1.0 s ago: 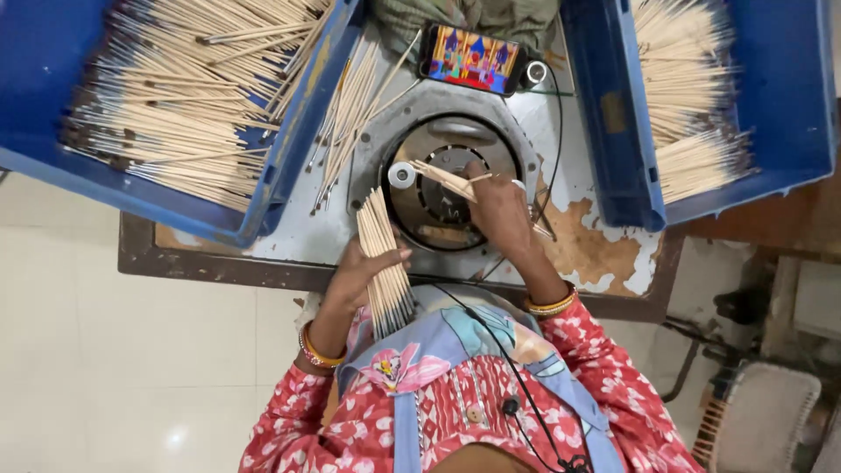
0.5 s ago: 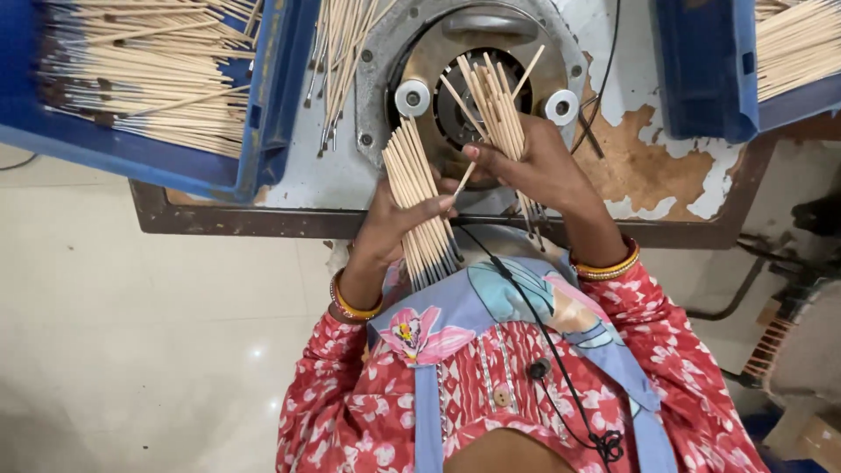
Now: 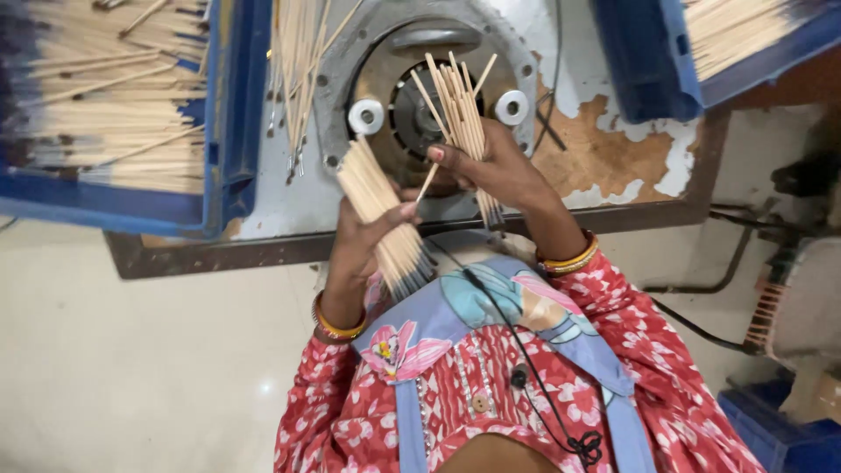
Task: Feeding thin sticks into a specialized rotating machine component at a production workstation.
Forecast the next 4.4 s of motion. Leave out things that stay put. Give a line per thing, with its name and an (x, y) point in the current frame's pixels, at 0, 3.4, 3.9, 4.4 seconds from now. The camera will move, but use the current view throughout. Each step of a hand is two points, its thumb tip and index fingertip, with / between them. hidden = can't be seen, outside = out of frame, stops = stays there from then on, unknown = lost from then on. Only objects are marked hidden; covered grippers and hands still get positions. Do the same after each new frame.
left hand: (403, 208)/(393, 187) (357, 285)/(312, 274) (344, 273)/(308, 270) (325, 289)/(296, 270)

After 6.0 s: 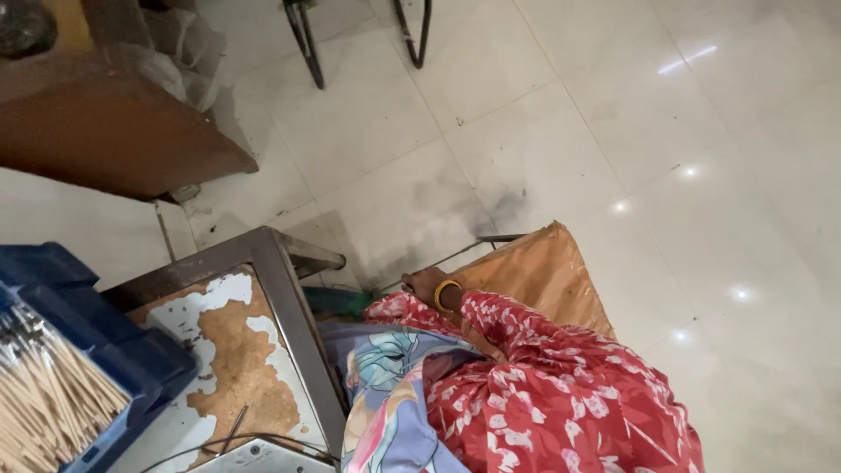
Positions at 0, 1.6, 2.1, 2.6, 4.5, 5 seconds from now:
right hand: (402, 288)/(407, 282) (346, 224)/(355, 221) (157, 291)/(174, 280) (184, 268)/(203, 261) (92, 360)/(93, 352) (127, 301)/(128, 296)

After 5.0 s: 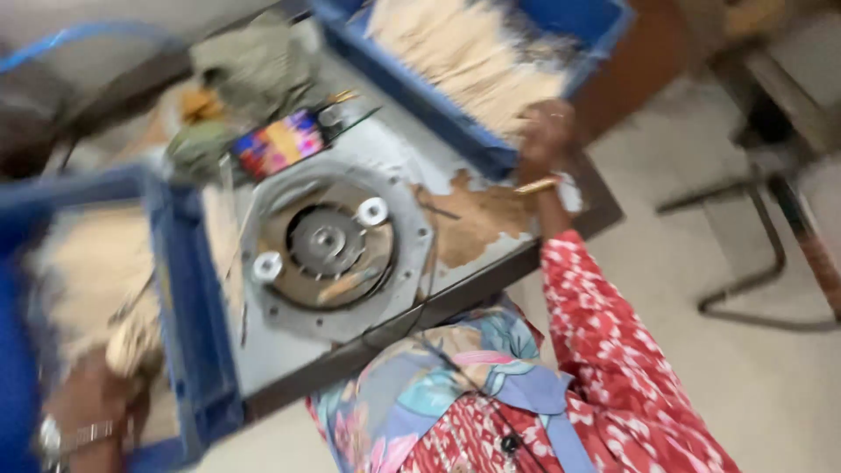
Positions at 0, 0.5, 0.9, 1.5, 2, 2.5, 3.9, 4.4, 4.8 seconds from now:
thick bundle of wooden-handled brushes: (129, 352) (104, 404) (83, 447) (324, 388) (357, 408) (333, 391) (337, 410) (347, 414) (346, 405)
small bunch of thin wooden brushes: hidden hidden hidden hidden hidden (338, 352) (366, 282) (343, 262) (372, 267)
right hand: (506, 132)/(502, 130) (520, 116)/(520, 122) (531, 150)/(527, 154) (287, 301)/(287, 289) (299, 398)/(298, 389) (336, 343)/(340, 331) (355, 295)/(350, 292) (338, 296)/(333, 296) (356, 296)/(351, 292)

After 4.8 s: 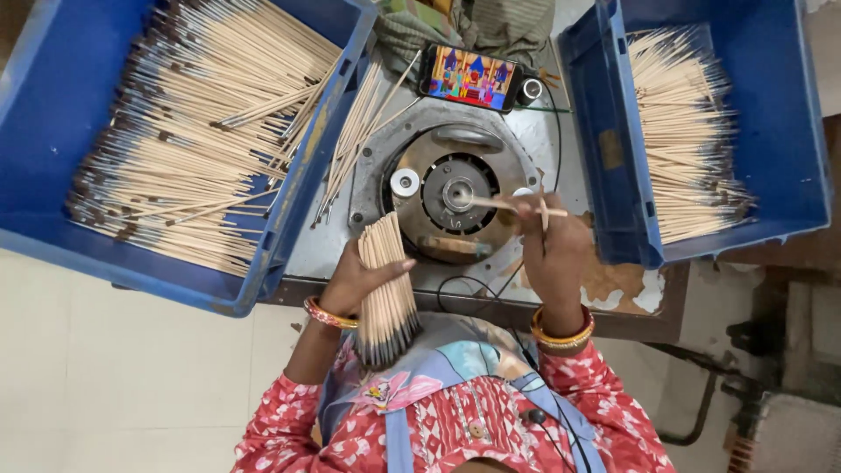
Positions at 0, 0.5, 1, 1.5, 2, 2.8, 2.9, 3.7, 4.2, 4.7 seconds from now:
thick bundle of wooden-handled brushes: (385, 289) (381, 297) (383, 304) (382, 298) (375, 299) (370, 289) (365, 299) (369, 300) (373, 307) (359, 304)
small bunch of thin wooden brushes: (528, 209) (500, 185) (489, 195) (489, 226) (476, 199) (487, 284) (500, 270) (480, 237) (423, 272) (482, 194)
left hand: (409, 274)/(395, 240) (399, 277)/(387, 246) (404, 263)/(398, 250) (404, 273)/(390, 238) (388, 270)/(383, 251) (377, 267)/(368, 244) (374, 277)/(363, 253) (390, 295)/(383, 264) (394, 298)/(390, 264) (366, 280)/(362, 257)
right hand: (491, 219)/(486, 212) (474, 206)/(469, 203) (498, 203)/(498, 195) (467, 218)/(461, 214) (477, 205)/(478, 182) (466, 285)/(464, 306) (475, 272)/(468, 286) (466, 269)/(454, 261) (417, 276)/(420, 267) (478, 196)/(486, 189)

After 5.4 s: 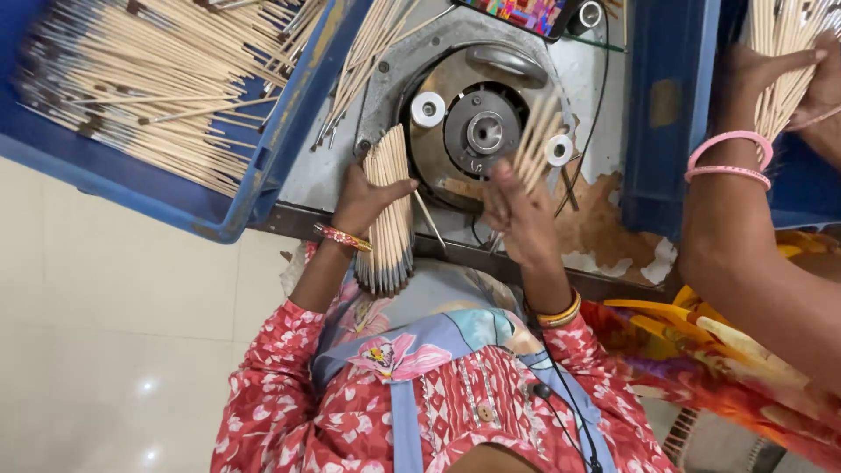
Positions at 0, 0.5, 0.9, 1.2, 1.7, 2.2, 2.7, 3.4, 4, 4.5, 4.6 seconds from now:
thick bundle of wooden-handled brushes: (386, 213) (391, 225) (383, 229) (381, 230) (399, 237) (401, 233) (386, 239) (390, 253) (402, 234) (392, 242) (412, 235)
small bunch of thin wooden brushes: (528, 158) (536, 169) (524, 122) (523, 126) (533, 130) (453, 201) (513, 130) (513, 140) (583, 167) (520, 154) (450, 211)
left hand: (413, 186)/(393, 163) (416, 211)/(407, 171) (395, 203)/(390, 184) (402, 211)/(389, 177) (421, 205)/(414, 191) (428, 228)/(416, 184) (405, 220)/(396, 182) (416, 226)/(407, 194) (435, 224)/(429, 187) (420, 225)/(411, 192) (438, 236)/(438, 191)
right hand: (509, 167)/(496, 173) (530, 187)/(528, 164) (528, 141)/(535, 114) (517, 137)/(511, 127) (553, 149)/(550, 128) (483, 190)/(478, 181) (526, 149)/(533, 114) (531, 152)/(535, 130) (529, 190)/(535, 171) (509, 159)/(511, 152) (478, 212)/(478, 193)

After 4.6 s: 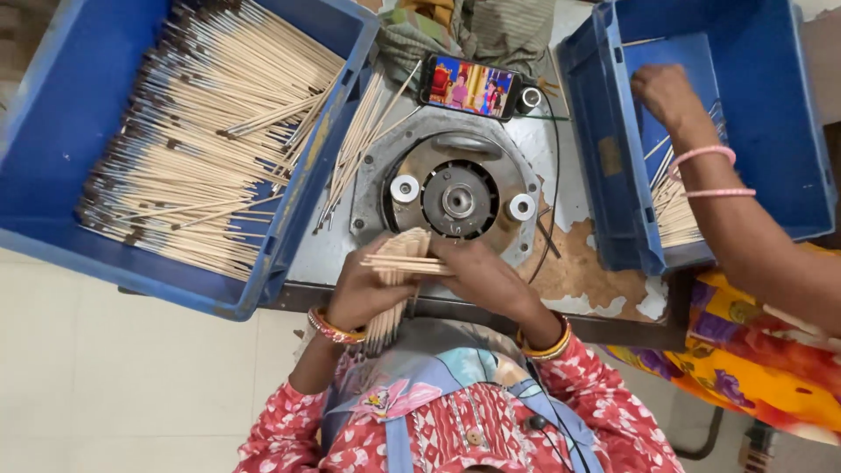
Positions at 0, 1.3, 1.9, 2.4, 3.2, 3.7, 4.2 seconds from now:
thick bundle of wooden-handled brushes: (392, 289) (377, 301) (375, 298) (377, 288) (383, 288) (367, 294) (383, 301)
small bunch of thin wooden brushes: (420, 265) (462, 203) (456, 195) (516, 192) (506, 214) (468, 194) (458, 198)
left hand: (413, 287)/(409, 251) (389, 282)/(384, 260) (390, 275)/(379, 251) (404, 283)/(398, 256) (411, 281)/(407, 252) (385, 280)/(376, 255) (405, 282)/(396, 256)
right hand: (444, 263)/(441, 247) (460, 217)/(472, 207) (466, 198)/(466, 182) (482, 230)/(482, 214) (463, 240)/(469, 229) (466, 208)/(461, 190) (484, 213)/(482, 194)

